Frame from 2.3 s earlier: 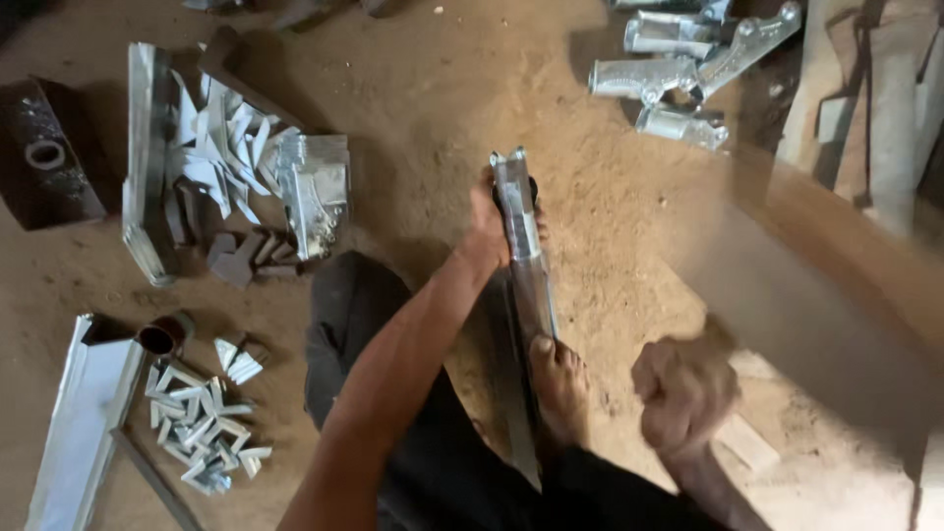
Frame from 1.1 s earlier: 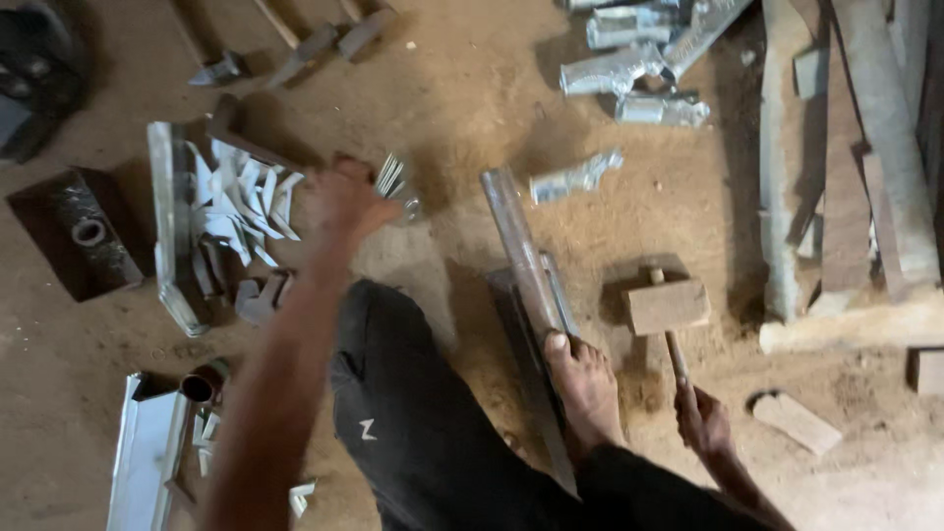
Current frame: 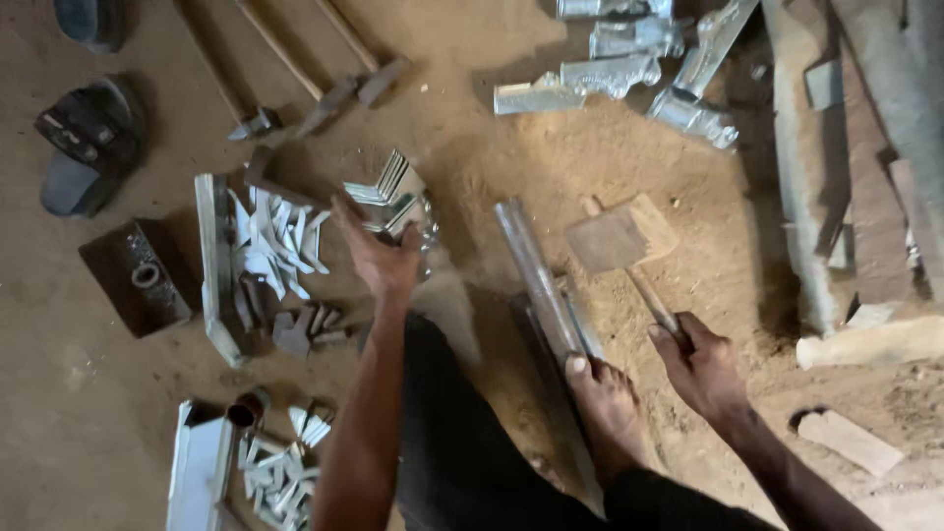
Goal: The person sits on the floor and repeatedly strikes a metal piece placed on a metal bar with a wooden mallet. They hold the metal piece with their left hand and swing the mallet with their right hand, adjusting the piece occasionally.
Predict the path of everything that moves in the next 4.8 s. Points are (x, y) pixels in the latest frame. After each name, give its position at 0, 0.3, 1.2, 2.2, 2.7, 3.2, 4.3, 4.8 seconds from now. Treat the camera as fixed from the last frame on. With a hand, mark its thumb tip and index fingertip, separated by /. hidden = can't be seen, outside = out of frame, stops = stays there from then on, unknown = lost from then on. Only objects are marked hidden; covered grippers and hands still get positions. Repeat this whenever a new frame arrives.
wooden mallet: (624, 240) (491, 246) (614, 259) (616, 193) (604, 198) (708, 291) (623, 296) (810, 295)
shiny sheet-metal bracket: (404, 221) (406, 239) (535, 285) (527, 257) (528, 264) (508, 216) (523, 244) (525, 257)
left hand: (426, 223)/(341, 188) (428, 256)/(349, 226) (457, 200)/(500, 207) (475, 180)/(553, 199) (474, 188)/(512, 199) (541, 232)/(497, 185) (470, 229)/(508, 235) (497, 226)/(540, 231)
right hand: (658, 328)/(670, 335) (564, 334)/(565, 309) (651, 316)/(646, 317) (639, 290)/(628, 295) (640, 290)/(640, 316) (720, 369)/(714, 397) (685, 371)/(680, 352) (700, 366)/(680, 382)

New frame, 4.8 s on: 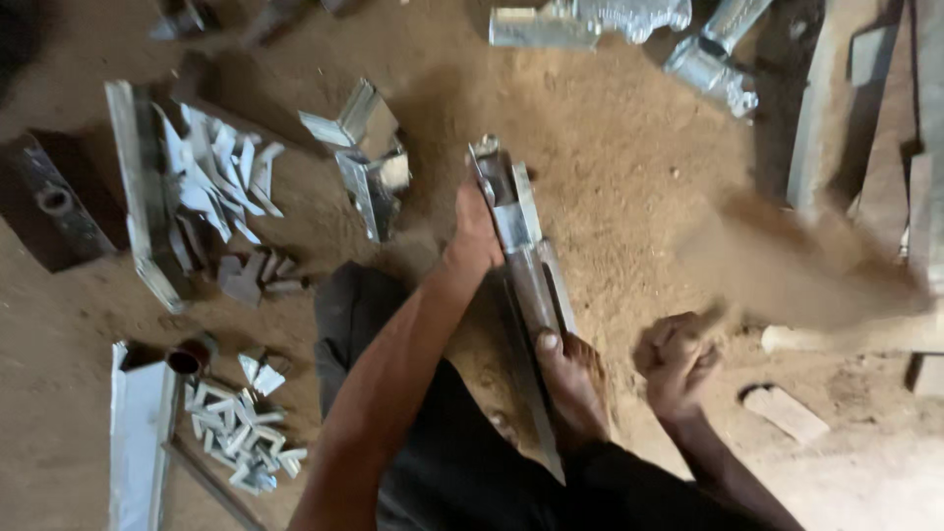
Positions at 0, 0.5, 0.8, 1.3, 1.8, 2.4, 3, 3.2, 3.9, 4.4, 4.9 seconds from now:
wooden mallet: (797, 273) (637, 192) (697, 236) (925, 380) (701, 226) outside (604, 287) (601, 272) (563, 197) (667, 243) (649, 153)
shiny sheet-metal bracket: (506, 199) (504, 188) (510, 190) (511, 188) (521, 182) (538, 174) (712, 326) (709, 353) stops
shiny sheet-metal bracket: (375, 189) (375, 189) (375, 189) (375, 189) (375, 189) (375, 189) (375, 189) (371, 167) (506, 233) (500, 224) (513, 202)
left hand: (478, 162)/(526, 173) (473, 169)/(525, 173) (448, 163)/(520, 171) (473, 155)/(515, 160) (470, 153)/(550, 166) (501, 147)/(550, 176) (459, 151)/(361, 136) (388, 174)/(308, 146) (420, 130)/(457, 141) (428, 122)/(509, 151) (450, 96)/(543, 132)
right hand: (670, 333)/(647, 346) (634, 286)/(627, 305) (674, 336)/(663, 346) (679, 350)/(667, 357) (701, 335)/(691, 356) (686, 318)/(680, 346) (620, 354)/(627, 358) (619, 358)/(625, 359) (612, 282)/(600, 276) (623, 261)/(608, 260) (614, 248)/(604, 254)

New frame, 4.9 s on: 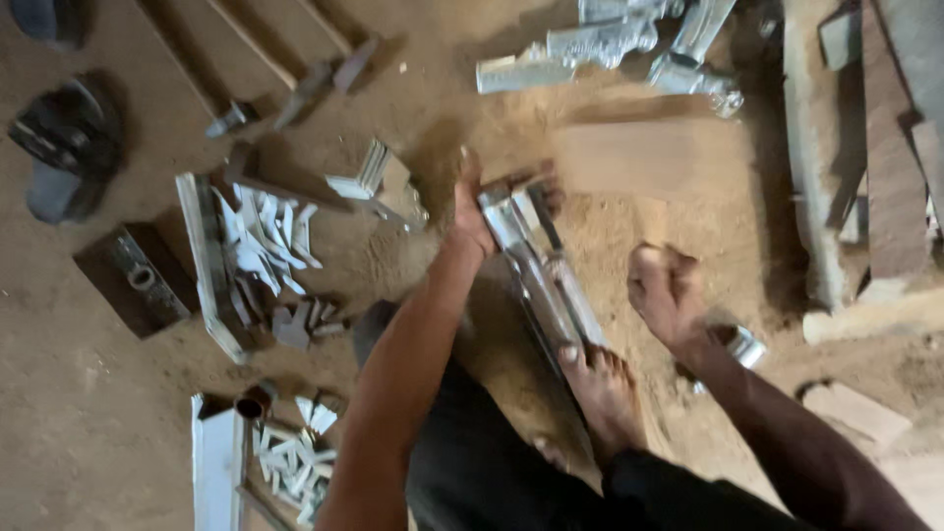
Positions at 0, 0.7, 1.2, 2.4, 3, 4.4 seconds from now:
wooden mallet: (649, 165) (708, 254) outside (663, 218) (730, 247) (638, 254)
shiny sheet-metal bracket: (521, 229) (486, 212) (521, 217) (514, 226) (521, 214) (491, 116)
left hand: (456, 144)/(545, 161) (551, 263)/(506, 191) (460, 196)/(501, 207) (481, 197)/(537, 195) (484, 189)/(532, 186) (480, 97)/(515, 99)
right hand: (630, 259)/(621, 267) (720, 339)/(715, 367) (785, 385)/(769, 393) (675, 291)/(675, 317) (666, 343)/(673, 347) (660, 332)/(677, 350)

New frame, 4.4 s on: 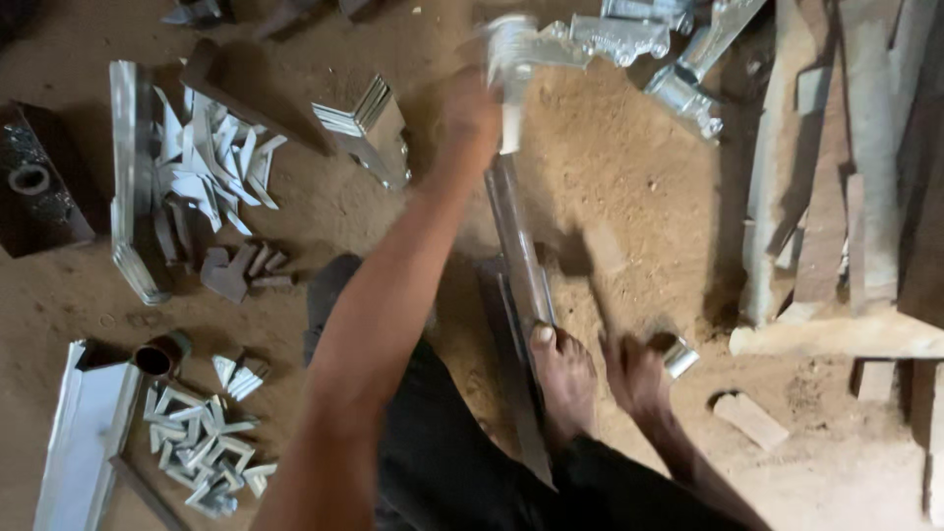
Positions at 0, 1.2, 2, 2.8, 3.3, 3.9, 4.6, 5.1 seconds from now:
wooden mallet: (593, 258) (773, 345) (612, 170) (655, 267) (637, 275) (809, 435) (587, 238) (635, 234)
shiny sheet-metal bracket: (510, 77) (703, 349) stops
shiny sheet-metal bracket: hidden (517, 229) (499, 214) (499, 180) (485, 191) (507, 194) (496, 202) (500, 198)
left hand: (490, 62)/(518, 76) (430, 138)/(463, 159) (435, 121)/(516, 156) (519, 193)/(503, 148) (536, 253)/(522, 181) (436, 167)/(463, 181) (472, 172)/(518, 182) (457, 171)/(512, 185)
right hand: (602, 333)/(613, 352) (650, 308)/(636, 301) (604, 261)/(588, 270) (656, 335)/(644, 363) (641, 350)/(632, 371) (657, 360)/(639, 349) (614, 320)/(611, 339) (631, 298)/(626, 320)

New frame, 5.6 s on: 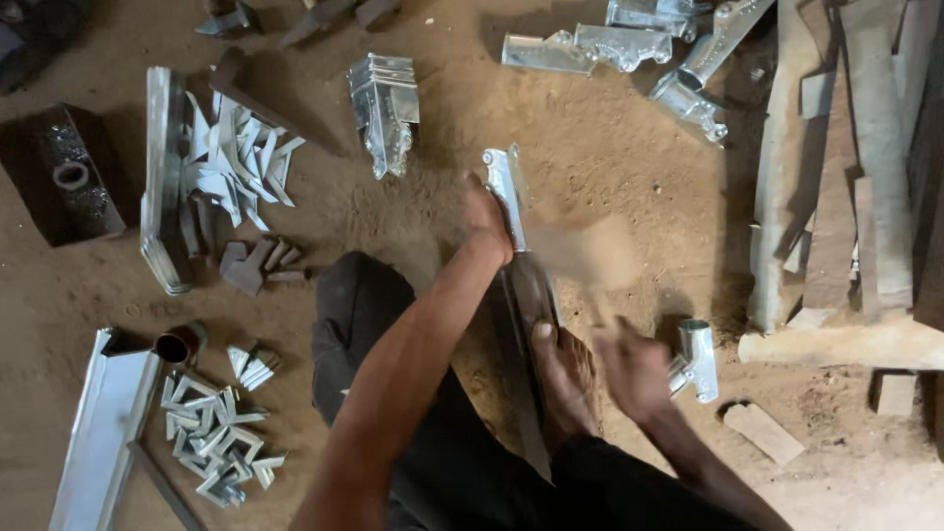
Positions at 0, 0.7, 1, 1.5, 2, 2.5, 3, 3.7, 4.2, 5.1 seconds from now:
wooden mallet: (583, 258) (656, 248) (879, 388) (590, 226) (599, 281) (605, 291) (599, 169) (632, 264) (663, 183) (690, 271)
shiny sheet-metal bracket: (506, 198) (510, 204) (514, 203) (510, 208) (509, 71) (787, 441) (816, 490) stops
shiny sheet-metal bracket: hidden hidden hidden hidden hidden (389, 125) (521, 238) (507, 237) (503, 226) (493, 168)
left hand: (469, 170)/(514, 175) (479, 168)/(533, 188) (483, 164)/(545, 185) (488, 164)/(530, 189) (489, 71)/(522, 85) (408, 138)/(339, 91) (508, 203)/(477, 172) (439, 134)/(496, 167) (448, 118)/(529, 149) (514, 247)/(542, 178)
right hand: (642, 337)/(625, 333) (667, 342)/(657, 355) (772, 396)/(720, 381) (645, 311)/(629, 302) (607, 355)/(618, 371) (617, 368)/(617, 383) (633, 279)/(631, 272) (607, 284)/(603, 272) (632, 271)/(622, 256) (680, 345)/(668, 374)

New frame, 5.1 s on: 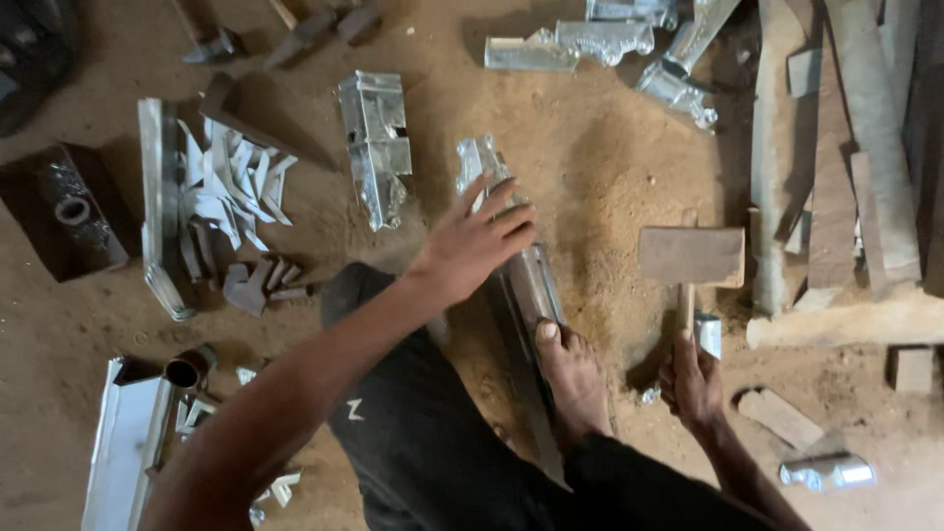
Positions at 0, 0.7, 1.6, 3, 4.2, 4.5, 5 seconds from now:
wooden mallet: (690, 261) (797, 402) (593, 227) (800, 243) (817, 263) (606, 234) (606, 281)
shiny sheet-metal bracket: (484, 174) (504, 193) (497, 193) (500, 202) (502, 205) (478, 97) (709, 316)
left hand: (510, 251)/(532, 181) (441, 173)/(479, 186) (464, 161)/(532, 171) (468, 179)/(508, 186) (473, 174)/(525, 202) (455, 86)/(498, 104) (402, 175)/(332, 140)
right hand: (686, 336)/(676, 367) (648, 341)/(640, 348) (621, 288)/(613, 303) (639, 330)/(641, 343) (623, 303)/(611, 318) (612, 318)/(616, 346) (622, 360)/(621, 376)

